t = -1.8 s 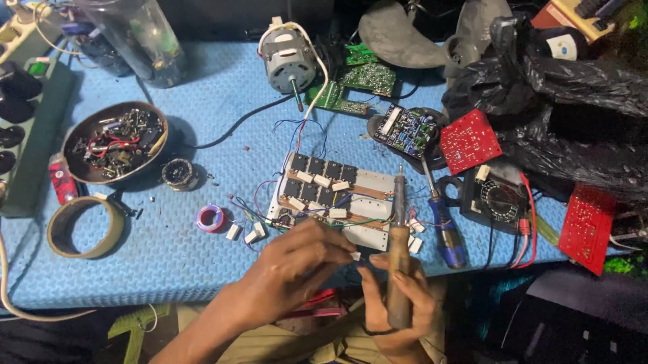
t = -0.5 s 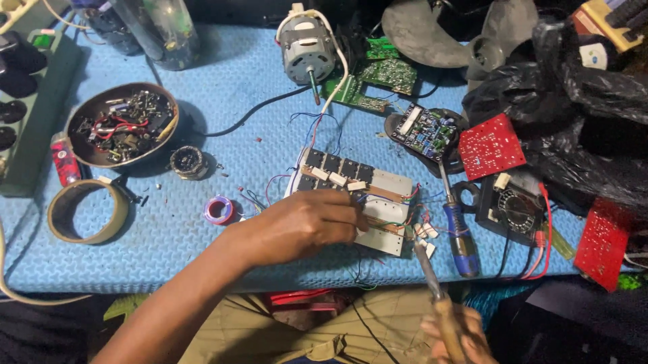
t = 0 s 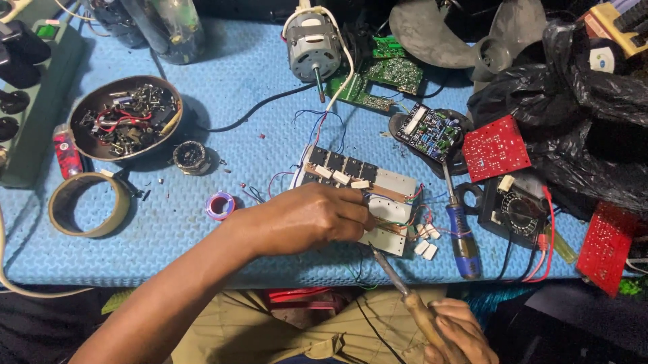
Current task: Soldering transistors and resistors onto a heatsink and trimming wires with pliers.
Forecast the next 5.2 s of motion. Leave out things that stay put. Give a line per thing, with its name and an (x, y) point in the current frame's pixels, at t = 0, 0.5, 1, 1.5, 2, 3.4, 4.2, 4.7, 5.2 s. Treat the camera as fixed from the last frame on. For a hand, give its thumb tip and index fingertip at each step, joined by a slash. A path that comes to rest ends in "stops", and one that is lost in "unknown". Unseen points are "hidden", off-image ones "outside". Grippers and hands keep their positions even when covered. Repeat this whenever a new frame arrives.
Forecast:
wooden-handled soldering iron: (413, 303) (406, 296) (403, 293) (402, 293) (401, 293) (401, 294) (422, 305) (427, 290) (410, 236)
left hand: (353, 235)/(358, 236) (355, 234)/(354, 236) (357, 236)/(361, 234) (341, 234)/(354, 236) (340, 233)/(350, 238) (335, 232)/(352, 235) (343, 233)/(354, 236) (334, 230)/(355, 235) (354, 219)/(357, 217)
right hand: (427, 346)/(442, 320) (418, 333)/(430, 312) (414, 337)/(424, 312) (415, 332)/(426, 313) (413, 337)/(423, 314) (412, 337)/(422, 311) (432, 348)/(448, 330) (433, 339)/(450, 318) (366, 252)/(403, 253)

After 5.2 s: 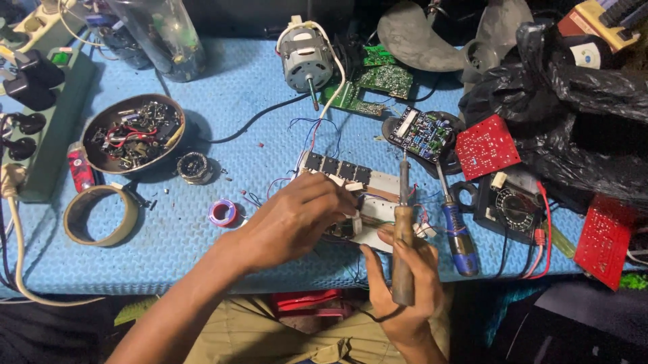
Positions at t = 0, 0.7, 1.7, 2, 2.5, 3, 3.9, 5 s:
wooden-handled soldering iron: (403, 231) (378, 220) (377, 223) (378, 224) (379, 222) (379, 217) (382, 219) (397, 225)
left hand: (347, 216)/(350, 213) (326, 217)/(343, 230) (343, 224)/(349, 226) (344, 226)/(351, 225) (342, 224)/(349, 225) (343, 224)/(349, 226) (343, 227)/(351, 225) (264, 250)/(249, 234)
right hand: (362, 249)/(396, 247) (357, 238)/(373, 233) (355, 240)/(371, 238) (357, 243)/(373, 239) (362, 246)/(375, 238) (361, 240)/(375, 233) (360, 246)/(379, 238) (376, 253)/(396, 248)

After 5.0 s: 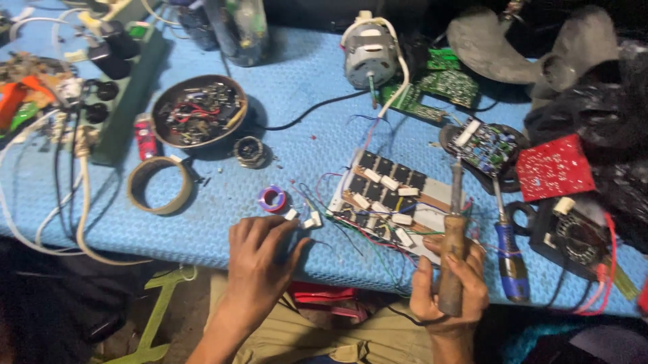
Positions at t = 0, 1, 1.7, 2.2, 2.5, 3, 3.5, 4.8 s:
wooden-handled soldering iron: (454, 238) (449, 240) (452, 242) (450, 240) (452, 247) (428, 265) (418, 265) (461, 285)
white ceramic resistor: (308, 223) (302, 219) (321, 217) (341, 223) (360, 240) (387, 279) (385, 272) (397, 226)
left hand: (308, 241)/(297, 224) (303, 224)/(298, 218) (320, 226)/(321, 214) (337, 228)/(336, 197) (354, 247)/(353, 232) (380, 280)/(384, 277) (379, 271)/(381, 268) (389, 237)/(402, 220)
right hand: (426, 262)/(451, 261) (426, 264)/(444, 263) (432, 267)/(447, 264) (432, 267)/(447, 262) (428, 267)/(450, 271) (395, 292)/(432, 290) (385, 285)/(417, 287) (427, 299)/(458, 307)

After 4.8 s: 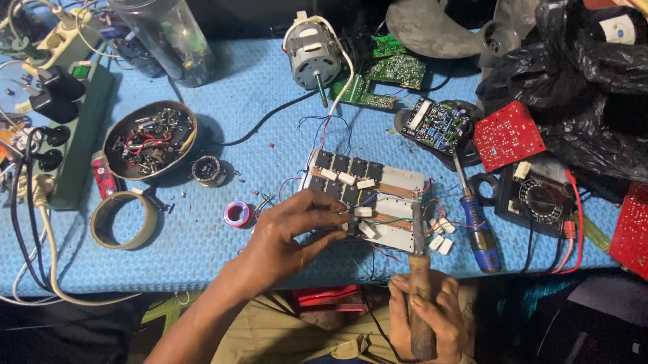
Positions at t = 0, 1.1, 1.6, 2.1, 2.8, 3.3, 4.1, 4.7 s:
wooden-handled soldering iron: (419, 273) (416, 302) (394, 311) (412, 291) (395, 291) (396, 294) (425, 303) (433, 309)
white ceramic resistor: (345, 225) hidden hidden (337, 260) (351, 319) (364, 336) (359, 300) (347, 226)
left hand: (341, 238)/(348, 219) (339, 231)/(350, 216) (341, 230)/(351, 217) (335, 270)/(331, 257) (348, 328)/(351, 313) (356, 348)/(361, 340) (336, 303)/(360, 294) (341, 221)/(352, 217)
right hand: (391, 292)/(415, 297) (401, 337)/(415, 343) outside/(400, 317) (425, 329)/(405, 293) (362, 330)/(399, 321) (373, 341)/(404, 319) (375, 336)/(426, 332) (401, 344)/(437, 339)

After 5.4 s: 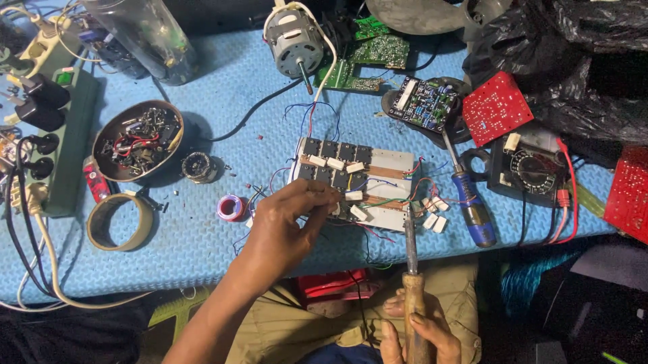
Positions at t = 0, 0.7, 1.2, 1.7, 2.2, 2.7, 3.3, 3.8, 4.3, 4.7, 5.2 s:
wooden-handled soldering iron: (413, 286) (397, 293) (400, 292) (408, 292) (340, 296) (344, 299) (372, 292) (379, 293) (363, 295) stops
white ceramic resistor: (335, 209) (339, 210) (333, 211) (215, 214) hidden hidden hidden hidden hidden hidden hidden
purple and red solder wire spool: (230, 207) (230, 207) (230, 207) (230, 207) (230, 207) (190, 210) (215, 229) (226, 253) (247, 266) stops
left hand: (331, 203)/(340, 200) (334, 210)/(343, 199) (322, 212)/(339, 203) (210, 216)/(209, 213) (230, 230)/(207, 195) (199, 221)/(169, 209) (225, 237)/(206, 224) (234, 267)/(217, 239) (250, 279)/(235, 251) stops
right hand: (391, 326)/(420, 316) (389, 339)/(408, 319) (408, 342)/(424, 308) (434, 314)/(415, 310) (350, 334)/(362, 304) (356, 330)/(364, 305) (385, 321)/(392, 299) (396, 326)/(403, 302) (381, 317)/(381, 294) stops

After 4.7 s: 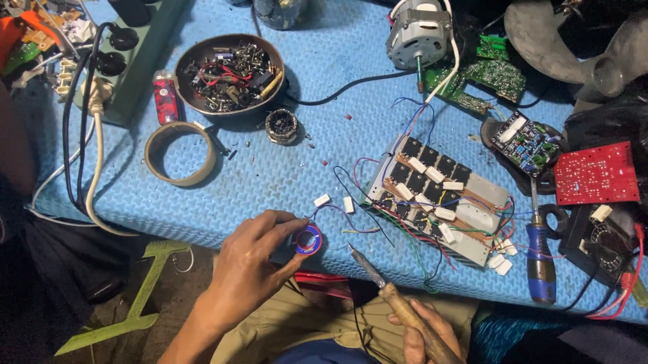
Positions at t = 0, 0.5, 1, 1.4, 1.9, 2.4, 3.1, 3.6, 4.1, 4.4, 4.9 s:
wooden-handled soldering iron: (397, 300) (396, 301) (394, 300) (389, 304) (413, 319) (428, 305) (406, 307) (441, 320) (445, 324) (440, 320) (438, 319)
white ceramic resistor: hidden hidden hidden hidden hidden (400, 312) (378, 306) (434, 230) (441, 223) (443, 225) (437, 228)
purple and red solder wire spool: (307, 239) (308, 240) (309, 239) (286, 192) stops
left hand: (306, 254)/(303, 221) (307, 254)/(306, 220) (307, 253)/(306, 220) (285, 208)/(279, 176) (267, 232)/(284, 187) (413, 323)/(421, 303) (414, 320)/(423, 301) (434, 234)/(435, 222) (440, 226)/(442, 212) (441, 229)/(443, 215) (435, 228)/(439, 215)
right hand: (413, 327)/(414, 300) (412, 326)/(414, 302) (407, 324)/(413, 299) (401, 330)/(411, 311) (443, 348)/(408, 338) (395, 325)/(429, 311) (375, 317)/(377, 312) (443, 351)/(429, 327) outside/(453, 340) (426, 361)/(465, 342) (424, 363)/(464, 347)

